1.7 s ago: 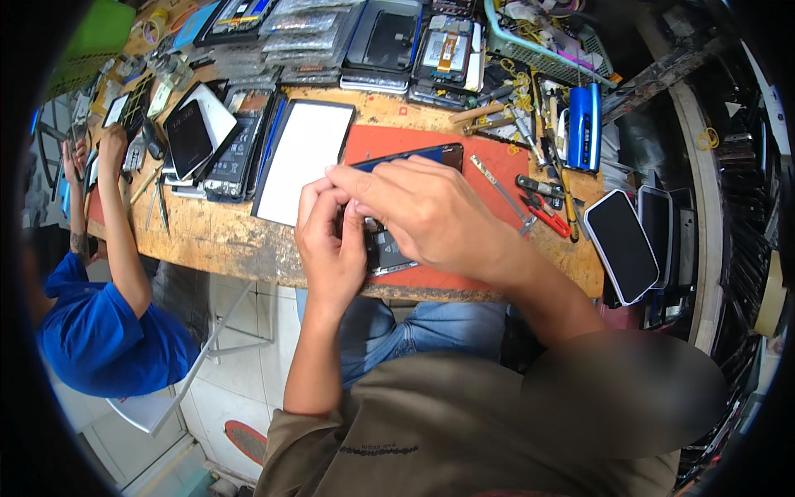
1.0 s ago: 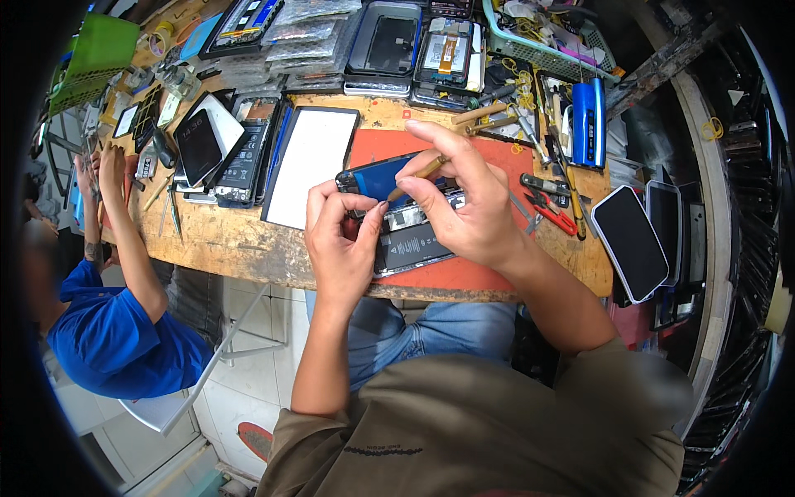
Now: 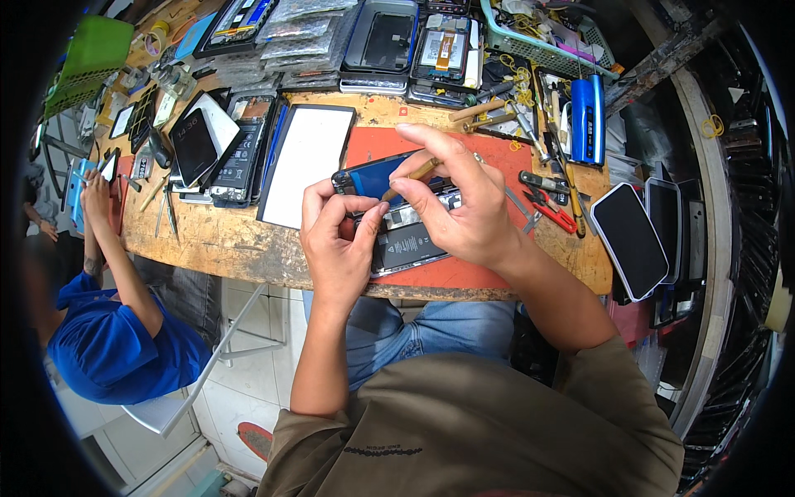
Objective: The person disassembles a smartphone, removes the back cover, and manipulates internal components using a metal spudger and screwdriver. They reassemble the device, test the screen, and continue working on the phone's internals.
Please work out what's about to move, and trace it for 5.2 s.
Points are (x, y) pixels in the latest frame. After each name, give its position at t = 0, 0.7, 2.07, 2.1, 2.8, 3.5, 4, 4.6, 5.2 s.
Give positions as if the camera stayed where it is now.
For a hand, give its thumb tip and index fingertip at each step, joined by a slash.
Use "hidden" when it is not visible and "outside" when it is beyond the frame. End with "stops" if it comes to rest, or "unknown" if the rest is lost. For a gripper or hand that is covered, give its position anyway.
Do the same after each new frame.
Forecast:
smartphone with detachable screen: (400, 220) (402, 220) (386, 243) (386, 243) (395, 226) (412, 220) (414, 231) (397, 233) (425, 97)
left hand: (381, 207)/(371, 203) (385, 210)/(371, 196) (342, 226)/(340, 177) (342, 226)/(340, 177) (344, 218)/(337, 172) (348, 211)/(336, 172) (385, 251)/(362, 218) (379, 262)/(376, 178) (358, 41)/(411, 27)
right hand: (397, 185)/(401, 123) (400, 185)/(400, 124) (376, 230)/(345, 189) (376, 229)/(344, 187) (386, 226)/(348, 179) (455, 141)/(464, 82) (466, 121)/(473, 111) (431, 257)/(402, 189) (410, 160)/(458, 78)

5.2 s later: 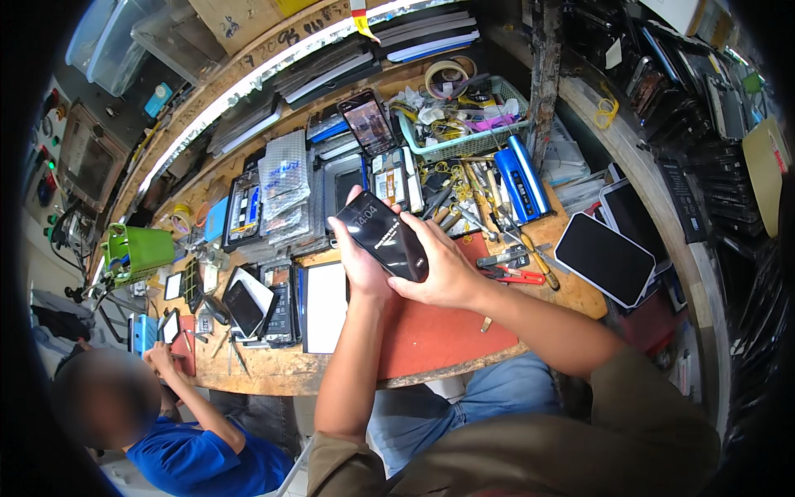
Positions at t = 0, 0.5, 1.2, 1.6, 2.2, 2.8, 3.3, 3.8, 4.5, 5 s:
smartphone with detachable screen: (383, 237) (372, 247) (371, 247) (369, 246) (370, 244) (374, 244) (375, 244) (375, 248) (370, 253) (369, 254)
left hand: (322, 219)/(355, 187) (305, 235)/(348, 193) (301, 237)/(339, 193) (303, 240)/(341, 195) (307, 237)/(334, 193) (347, 218)/(346, 192) (363, 219)/(351, 193) (325, 233)/(349, 196) (299, 237)/(344, 198) (297, 240)/(343, 201)
right hand: (390, 286)/(400, 212) (402, 302)/(390, 241) (407, 280)/(406, 230) (403, 296)/(393, 244) (403, 294)/(387, 251) (412, 287)/(395, 253) (411, 291)/(399, 255) (405, 300)/(393, 258) (401, 305)/(391, 256) (402, 298)/(394, 253)

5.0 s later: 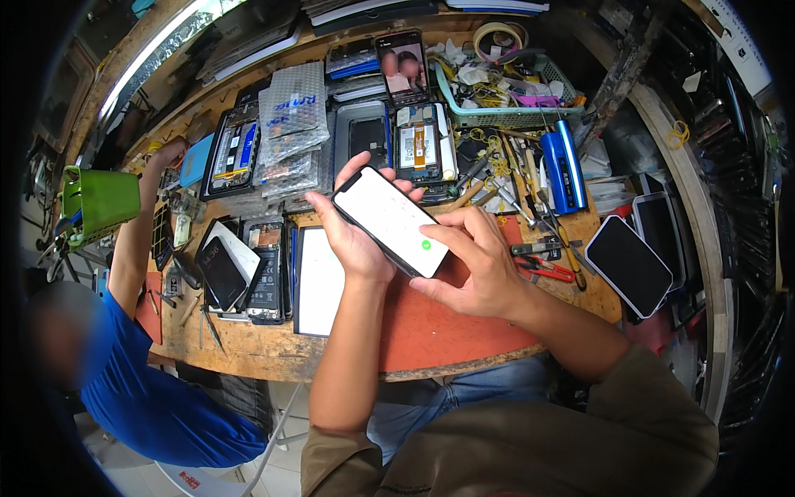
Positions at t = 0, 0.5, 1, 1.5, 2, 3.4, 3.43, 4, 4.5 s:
left hand: (301, 195)/(363, 154) (311, 188)/(364, 155) (315, 186)/(367, 159) (315, 186)/(367, 161) (314, 190)/(362, 163) (364, 176)/(370, 146) (364, 176)/(371, 146) (377, 183)/(372, 147) (401, 190)/(377, 152)
right hand: (423, 280)/(425, 226) (464, 215)/(434, 205) (477, 197)/(442, 219) (479, 194)/(441, 216) (431, 258)/(422, 216) (432, 267)/(423, 223) stops

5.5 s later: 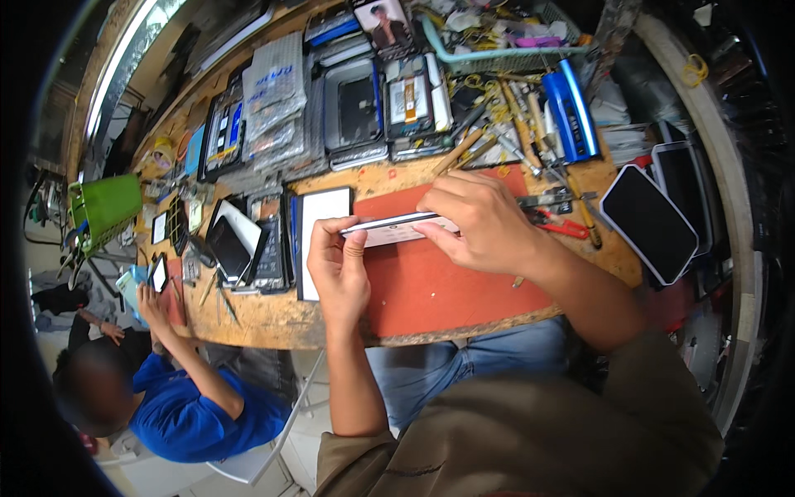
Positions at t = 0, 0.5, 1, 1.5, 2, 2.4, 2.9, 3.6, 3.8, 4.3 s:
smartphone with detachable screen: (397, 229) (401, 238) (401, 237) (418, 226) (415, 228) (425, 225) (425, 223) (422, 226) (421, 220) (403, 206)
left hand: (361, 225)/(354, 218) (364, 244)/(361, 238) (362, 240)/(358, 233) (392, 224)/(390, 222) (404, 220)/(402, 219) (417, 217)/(419, 208) (422, 219)/(422, 206) (420, 226)/(421, 213) (410, 214)/(411, 202) (375, 201)/(373, 184)
right hand: (424, 227)/(436, 213) (418, 241)/(435, 226) (414, 239)/(435, 220) (446, 218)/(451, 207) (433, 220)/(451, 209) (456, 219)/(447, 213) (447, 213)/(446, 208) (436, 223)/(443, 214) (426, 211)/(434, 201) (423, 205)/(425, 194)

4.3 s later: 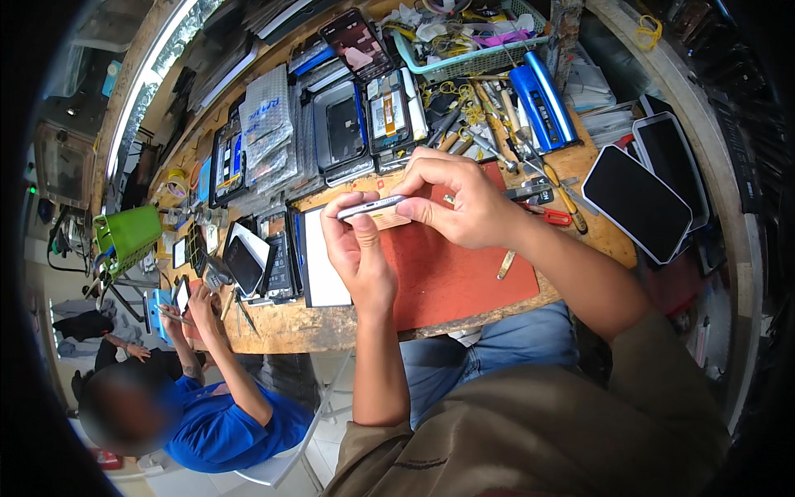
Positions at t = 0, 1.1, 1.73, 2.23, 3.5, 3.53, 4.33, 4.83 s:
smartphone with detachable screen: (383, 212) (394, 221) (393, 224) (399, 224) (380, 225) (380, 225) (417, 217) (420, 198)
left hand: (356, 211)/(356, 196) (357, 213)/(364, 213) (356, 224)/(355, 221) (375, 225)/(372, 218) (338, 225)/(344, 209) (341, 224)/(346, 208) (392, 194)/(403, 185) (394, 193)/(397, 181)
right hand: (400, 210)/(401, 200) (417, 220)/(419, 206) (428, 216)/(438, 207) (428, 216)/(436, 207) (398, 215)/(393, 201) (399, 215)/(393, 201) (414, 206)/(430, 199) (420, 170)/(418, 157)

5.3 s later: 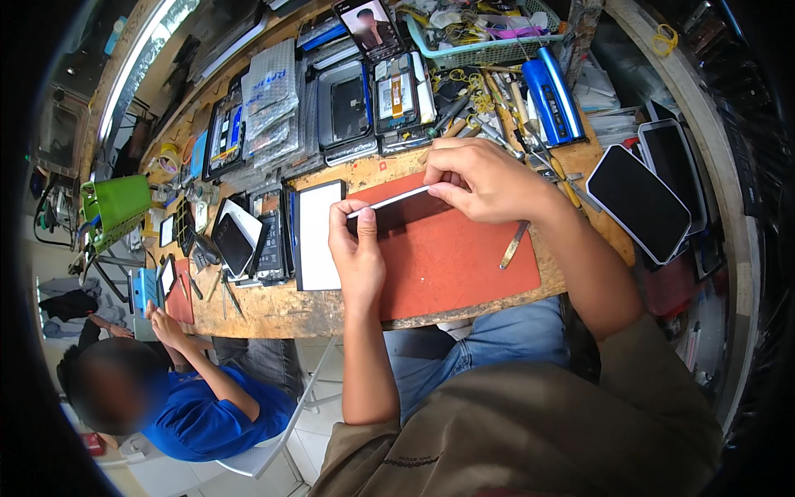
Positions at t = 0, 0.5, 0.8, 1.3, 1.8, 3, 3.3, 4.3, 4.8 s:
smartphone with detachable screen: (397, 209) (401, 219) (384, 223) (354, 213) (388, 225) (435, 231) (427, 227) (388, 244) (401, 239)
left hand: (369, 204)/(367, 207) (377, 215)/(371, 217) (354, 220)/(348, 196) (328, 217)/(344, 209) (363, 214)/(372, 206) (386, 228)/(393, 224) (387, 224)/(392, 225) (368, 238)/(371, 230) (376, 245)/(378, 224)
right hand: (435, 192)/(440, 184) (418, 210)/(431, 197) (385, 219)/(389, 206) (369, 202)/(369, 191) (407, 226)/(429, 222) (487, 233)/(502, 227) (445, 233)/(457, 222) (406, 238)/(414, 228) (419, 224)/(424, 214)

